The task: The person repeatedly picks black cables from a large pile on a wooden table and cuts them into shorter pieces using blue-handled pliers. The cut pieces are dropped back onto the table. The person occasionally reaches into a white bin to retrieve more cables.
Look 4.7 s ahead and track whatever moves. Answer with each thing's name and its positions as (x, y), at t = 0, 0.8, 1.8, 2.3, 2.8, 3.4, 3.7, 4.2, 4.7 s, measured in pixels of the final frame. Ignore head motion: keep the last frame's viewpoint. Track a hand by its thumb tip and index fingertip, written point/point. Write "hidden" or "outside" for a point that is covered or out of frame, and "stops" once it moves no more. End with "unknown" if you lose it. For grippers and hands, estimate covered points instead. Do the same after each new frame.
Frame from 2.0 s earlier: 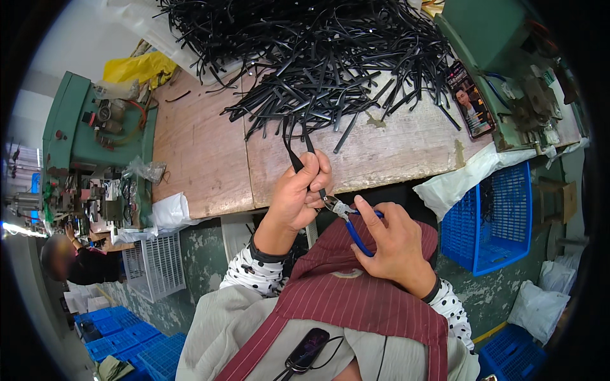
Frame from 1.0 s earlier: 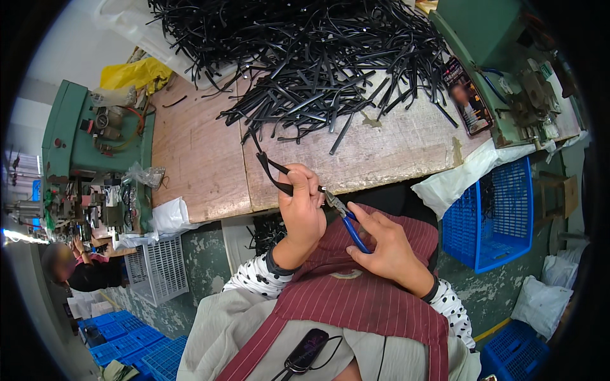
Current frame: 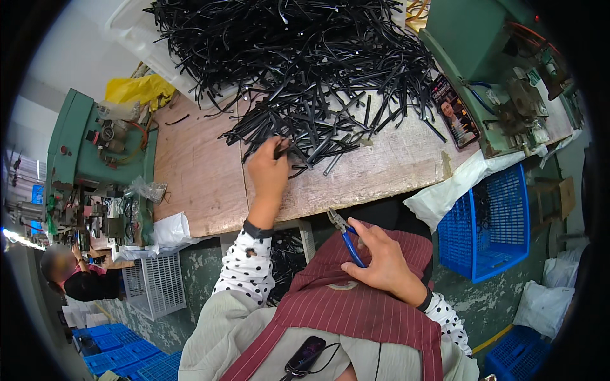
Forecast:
bunch of black plastic strips: (283, 148) (288, 175) (275, 205) (264, 132) (260, 134) (295, 168) (292, 170) (279, 207) (303, 154)
left hand: (283, 150)/(282, 140) (294, 166)/(310, 182) (287, 197)/(297, 197) (268, 131)/(264, 133) (279, 136)/(270, 133) (301, 162)/(311, 183) (299, 164)/(307, 185) (298, 202)/(306, 199) (310, 157)/(309, 157)
right hand: (344, 268)/(351, 217) (352, 259)/(344, 216) (347, 263)/(344, 216) (344, 266)/(346, 219) (347, 265)/(352, 216) (352, 255)/(347, 212) (352, 257)/(346, 211) (342, 263)/(343, 211) (345, 264)/(347, 215)

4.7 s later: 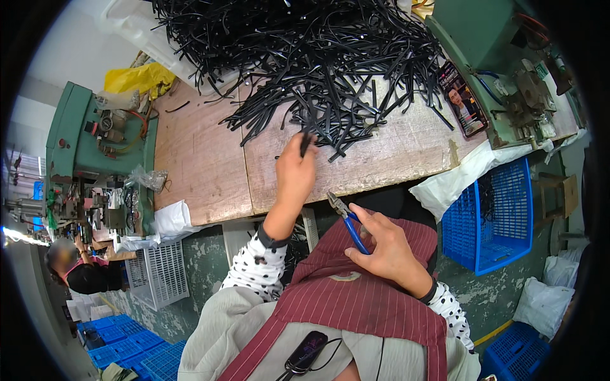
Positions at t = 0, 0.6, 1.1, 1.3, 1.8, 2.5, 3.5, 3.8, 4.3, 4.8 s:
blue-handled cutting pliers: (348, 218) (351, 215) (344, 220) (340, 225) (344, 221) (347, 218) (359, 219) (358, 223) (366, 217) (375, 213)
bunch of black plastic strips: (306, 139) (288, 148) (288, 150) (286, 149) (271, 161) (267, 180) (308, 114) (283, 131) (277, 143) (319, 128)
left hand: (313, 142)/(312, 142) (301, 145)/(306, 151) (300, 141)/(307, 163) (299, 141)/(307, 165) (283, 145)/(295, 165) (279, 166)/(289, 170) (296, 122)/(315, 111) (298, 137)/(300, 111) (294, 146)/(298, 135) (332, 138)/(332, 116)
right hand: (349, 253)/(351, 203) (352, 252)/(358, 200) (355, 250)/(352, 202) (354, 253)/(349, 206) (356, 250)/(350, 204) (351, 252)/(352, 204) (357, 255)/(365, 204) (354, 254)/(363, 205) (359, 251)/(371, 201) (367, 248)/(382, 198)

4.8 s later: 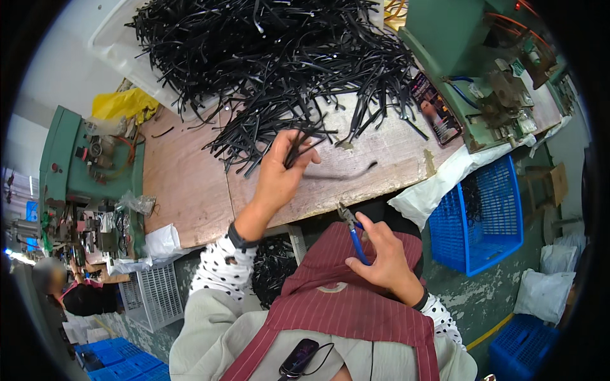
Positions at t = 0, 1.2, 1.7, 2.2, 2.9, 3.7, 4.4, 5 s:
blue-handled cutting pliers: (354, 229) (370, 210) (333, 199) (334, 192) (333, 179) (300, 193) (298, 178) (297, 165)
bunch of black plastic strips: (295, 150) (244, 121) (308, 102) (309, 66) (312, 19) (305, 13) stops
left hand: (307, 159)/(306, 139) (245, 125)/(237, 118) (296, 110)/(305, 99) (302, 1)/outside (305, 45)/(309, 42) outside (294, 11)/(299, 7) (297, 19)/(305, 9)
right hand: (348, 262)/(359, 213) (358, 241)/(371, 196) (343, 219)/(335, 181) (338, 204)/(336, 175) (338, 195)/(340, 163) (314, 205)/(294, 174) (312, 191)/(293, 157) (309, 179)/(294, 145)

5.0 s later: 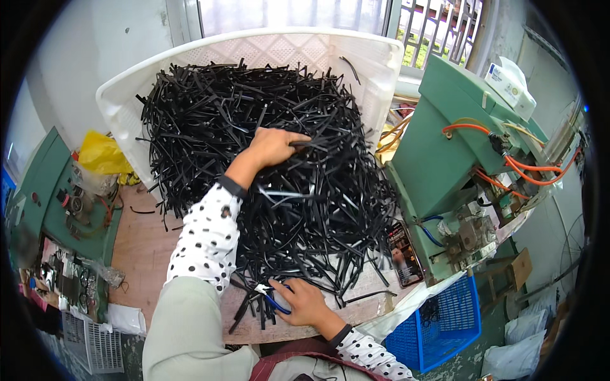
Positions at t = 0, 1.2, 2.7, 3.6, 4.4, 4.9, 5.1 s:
blue-handled cutting pliers: (271, 296) (305, 310) (308, 342) (285, 361) (289, 356) (301, 361) (298, 358)
bunch of black plastic strips: (305, 143) (227, 296) (232, 315) (244, 317) (230, 322) (296, 297) (241, 311)
left hand: (298, 151)/(307, 139) (241, 293)/(236, 302) (250, 313)/(253, 307) (242, 309)/(257, 324) (234, 315)/(250, 321) (287, 305)/(288, 297) (257, 320)/(254, 312)
right hand: (279, 308)/(271, 280) (303, 336)/(309, 300) (298, 363)/(306, 337) (301, 374)/(293, 349) (293, 380)/(294, 348) outside/(304, 351) outside/(302, 348)

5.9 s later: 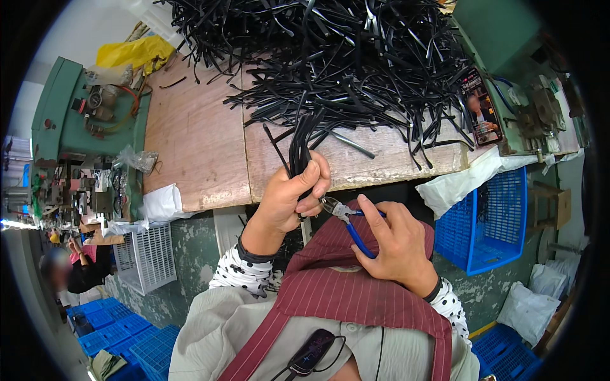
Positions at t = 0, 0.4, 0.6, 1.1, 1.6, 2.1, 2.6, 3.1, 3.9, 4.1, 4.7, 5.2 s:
bunch of black plastic strips: (299, 159) (288, 165) (278, 189) (286, 163) (320, 144) (259, 154) (291, 156) (261, 188) (324, 146) (311, 135) (289, 148) (267, 160)
left hand: (311, 157)/(325, 172) (305, 162)/(313, 178) (301, 185)/(307, 186) (308, 155)/(316, 164) (326, 154)/(313, 137) (276, 149)/(283, 151) (299, 152)/(317, 169) (281, 180)/(292, 181) (309, 157)/(307, 139) (295, 147)/(298, 134) (290, 140)/(302, 161) (280, 162)/(297, 170)
right hand: (361, 243)/(361, 197) (360, 245)/(359, 198) (349, 252)/(355, 199) (351, 254)/(356, 204) (354, 256)/(364, 204) (354, 252)/(361, 200) (357, 249)/(355, 201) (352, 249)/(352, 202) (349, 253)/(356, 203) (350, 254)/(358, 203) (356, 247)/(360, 196) (357, 248)/(360, 196)

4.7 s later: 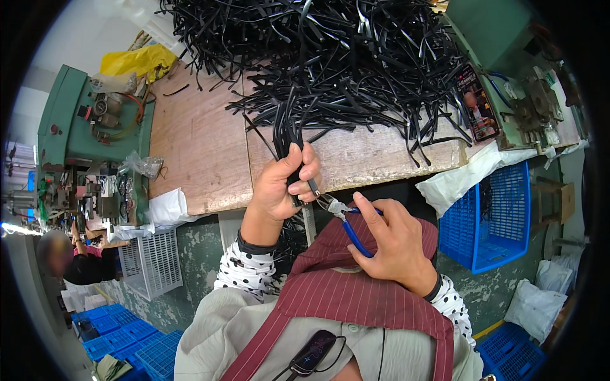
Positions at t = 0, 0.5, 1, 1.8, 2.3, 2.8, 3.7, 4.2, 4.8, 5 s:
bunch of black plastic strips: (289, 149) (268, 160) (268, 190) (277, 140) (291, 151) (264, 172) (289, 118) (239, 140) (290, 152) (269, 161)
left hand: (290, 141)/(302, 161) (280, 161)/(297, 170) (290, 188)/(299, 186) (296, 141)/(296, 143) (289, 144)/(302, 167) (272, 172)/(291, 176) (281, 133)/(278, 125) (240, 132)/(254, 141) (281, 146)/(297, 169) (263, 162)/(287, 173)
right hand: (357, 245)/(358, 193) (359, 245)/(359, 194) (353, 252)/(353, 200) (352, 247)/(358, 197) (357, 244)/(353, 196) (355, 249)/(354, 198) (348, 255)/(350, 203) (347, 249)/(350, 197) (353, 250)/(347, 200) (352, 251)/(349, 201)

